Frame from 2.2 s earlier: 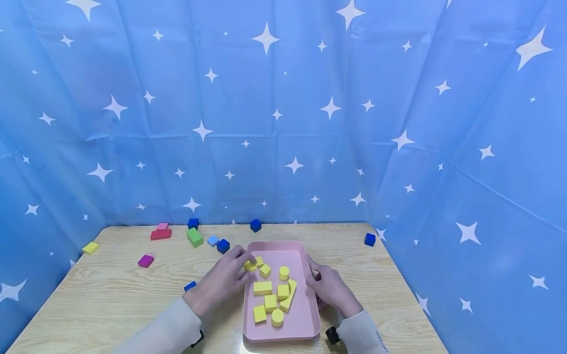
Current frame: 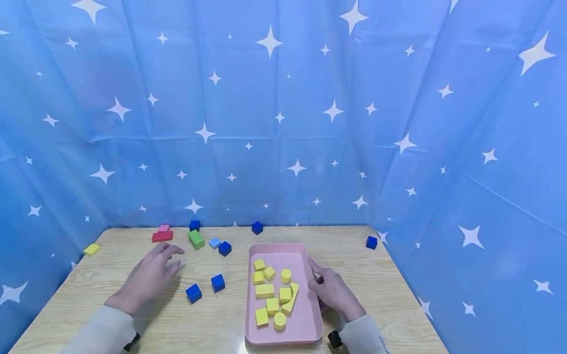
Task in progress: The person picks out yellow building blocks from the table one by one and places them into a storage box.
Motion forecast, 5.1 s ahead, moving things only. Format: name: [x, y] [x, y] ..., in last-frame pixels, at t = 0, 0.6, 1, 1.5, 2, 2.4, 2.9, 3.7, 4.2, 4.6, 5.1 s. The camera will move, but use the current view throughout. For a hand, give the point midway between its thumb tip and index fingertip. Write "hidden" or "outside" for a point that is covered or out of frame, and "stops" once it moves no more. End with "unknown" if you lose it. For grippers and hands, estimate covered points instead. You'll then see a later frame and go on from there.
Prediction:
flat yellow block: [92, 250] [92, 250] [92, 250] [93, 247] [94, 255] [97, 259] [100, 262] [105, 266] [113, 263] [129, 255] [157, 252]
left hand: [188, 260] [143, 258] [110, 260] [105, 259] [104, 262] [103, 264] [104, 268] [109, 272] [118, 265] [137, 255] [165, 252]

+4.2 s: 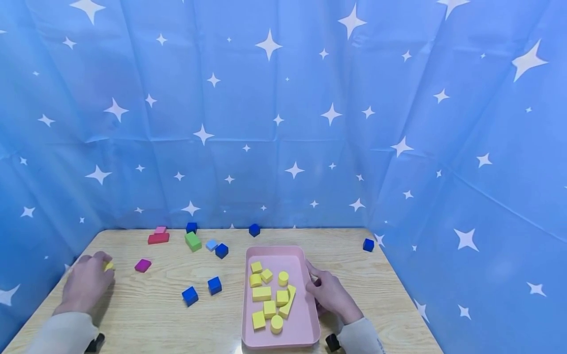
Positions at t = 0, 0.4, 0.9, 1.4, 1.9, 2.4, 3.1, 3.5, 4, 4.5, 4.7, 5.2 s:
flat yellow block: [108, 265] [125, 258] [153, 254] [180, 257] [201, 261] [229, 263] [257, 283] [268, 295] [283, 311] [299, 320] [302, 323] [301, 326]
left hand: [113, 268] [133, 257] [161, 254] [190, 258] [214, 262] [240, 264] [269, 287] [282, 299] [299, 319] [312, 326] [317, 329] [318, 327]

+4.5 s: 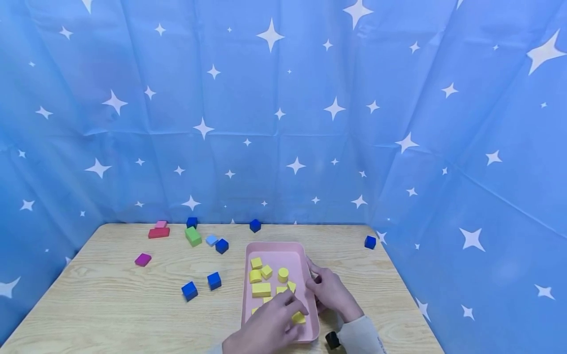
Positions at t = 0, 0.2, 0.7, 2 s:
left hand: [311, 324] [316, 327] [318, 325] [292, 305]

